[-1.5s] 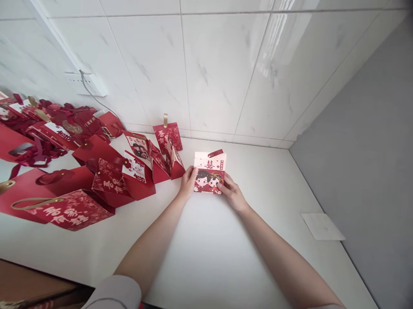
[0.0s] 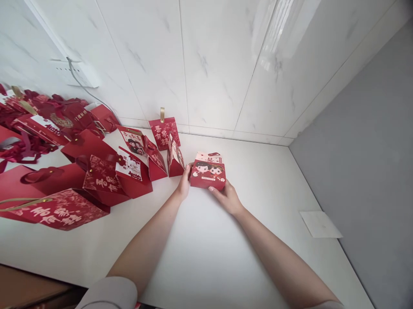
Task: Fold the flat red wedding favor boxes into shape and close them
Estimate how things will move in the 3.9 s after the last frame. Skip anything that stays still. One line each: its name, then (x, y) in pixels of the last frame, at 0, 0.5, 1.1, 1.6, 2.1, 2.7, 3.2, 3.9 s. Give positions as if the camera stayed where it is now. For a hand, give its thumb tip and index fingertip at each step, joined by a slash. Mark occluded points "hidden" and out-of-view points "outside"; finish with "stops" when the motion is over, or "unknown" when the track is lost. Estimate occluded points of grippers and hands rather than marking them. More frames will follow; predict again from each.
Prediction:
red and pink cartoon couple favor box: (208, 172) (214, 171) (211, 168) (217, 161) (215, 163) (213, 166) (213, 167) (210, 169)
left hand: (189, 164)/(201, 164) (208, 176)/(208, 169) (206, 172)/(205, 169) (207, 177)/(208, 169) (208, 175)/(206, 163) (205, 174)/(208, 162) (205, 173)/(207, 163) (203, 172)/(208, 164)
right hand: (212, 187)/(213, 175) (222, 179)/(215, 176) (222, 178)/(217, 171) (220, 182)/(226, 165) (216, 186)/(224, 167) (220, 182)/(219, 170) (219, 182)/(218, 167) (216, 186)/(220, 168)

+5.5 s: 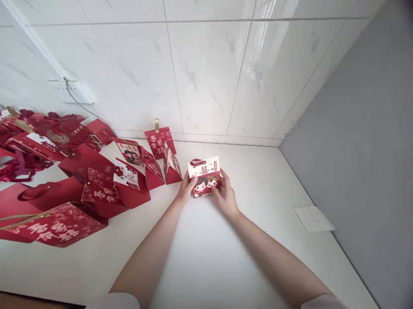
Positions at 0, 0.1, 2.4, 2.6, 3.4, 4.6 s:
red and pink cartoon couple favor box: (205, 177) (205, 176) (205, 177) (205, 178) (201, 196) (206, 192)
left hand: (195, 175)/(198, 168) (199, 176)/(198, 169) (200, 177)/(198, 173) (198, 177)/(198, 173) (189, 176)/(200, 178) (194, 178)/(195, 187)

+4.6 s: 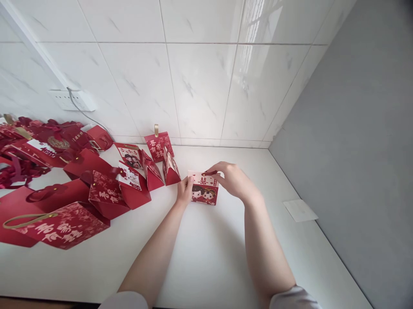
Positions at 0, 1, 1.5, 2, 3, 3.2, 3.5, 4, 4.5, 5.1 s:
red and pink cartoon couple favor box: (205, 189) (209, 171) (206, 170) (207, 166) (207, 172) (203, 169) stops
left hand: (193, 177)/(194, 186) (195, 173)/(198, 173) (192, 172)/(193, 173) (191, 171)/(192, 168) (193, 176)/(198, 171) (193, 174)/(198, 168) stops
right hand: (216, 174)/(207, 175) (219, 162)/(213, 163) (216, 178)/(215, 171) (217, 174)/(220, 166) (226, 173)/(213, 171) (227, 172)/(214, 169) (226, 172)/(215, 168) (223, 172)/(216, 167) stops

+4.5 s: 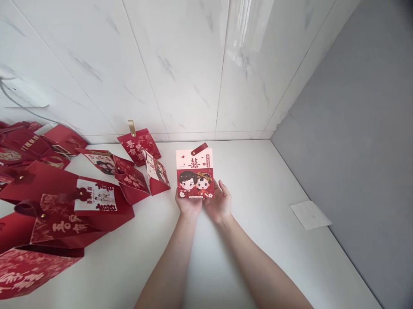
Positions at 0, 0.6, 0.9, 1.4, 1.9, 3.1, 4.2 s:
red and pink cartoon couple favor box: (195, 173) (197, 174) (197, 174) (198, 174) (198, 174) (198, 173) (210, 170)
left hand: (182, 180)/(189, 171) (183, 180)/(190, 172) (184, 181)/(190, 173) (184, 180)/(191, 173) (184, 180)/(191, 172) (184, 180)/(191, 173) (196, 178)/(192, 172)
right hand: (218, 180)/(210, 175) (217, 180)/(211, 176) (218, 180)/(211, 176) (218, 180)/(212, 177) (217, 181)/(212, 176) (216, 181)/(211, 177) (227, 179)/(215, 172)

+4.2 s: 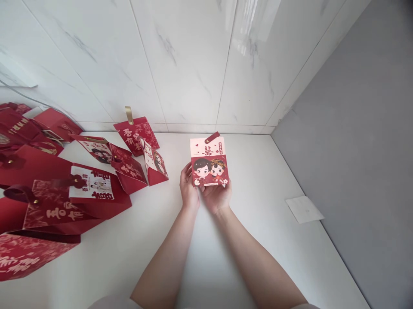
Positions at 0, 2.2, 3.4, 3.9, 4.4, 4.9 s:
red and pink cartoon couple favor box: (209, 162) (200, 163) stops
right hand: (226, 173)/(214, 165) (211, 172)/(205, 164) (212, 172)/(205, 162) (212, 172)/(205, 162) (212, 172)/(205, 162) (220, 171)/(205, 165)

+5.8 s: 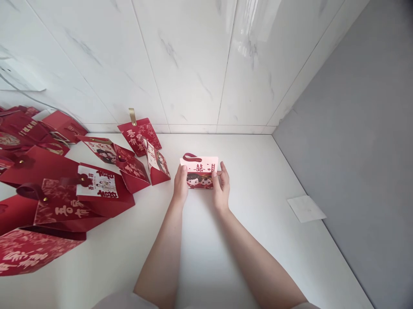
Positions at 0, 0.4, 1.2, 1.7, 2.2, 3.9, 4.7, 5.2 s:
left hand: (184, 165)/(193, 160) (185, 162)/(193, 163) (185, 162)/(193, 163) (185, 162)/(193, 163) (185, 162)/(193, 163) (182, 164)/(201, 168) stops
right hand: (215, 173)/(210, 176) (215, 171)/(211, 173) (215, 171)/(211, 172) (215, 170)/(211, 172) (215, 171)/(211, 172) (212, 170)/(203, 167) (213, 169)/(205, 167) (212, 170)/(207, 167)

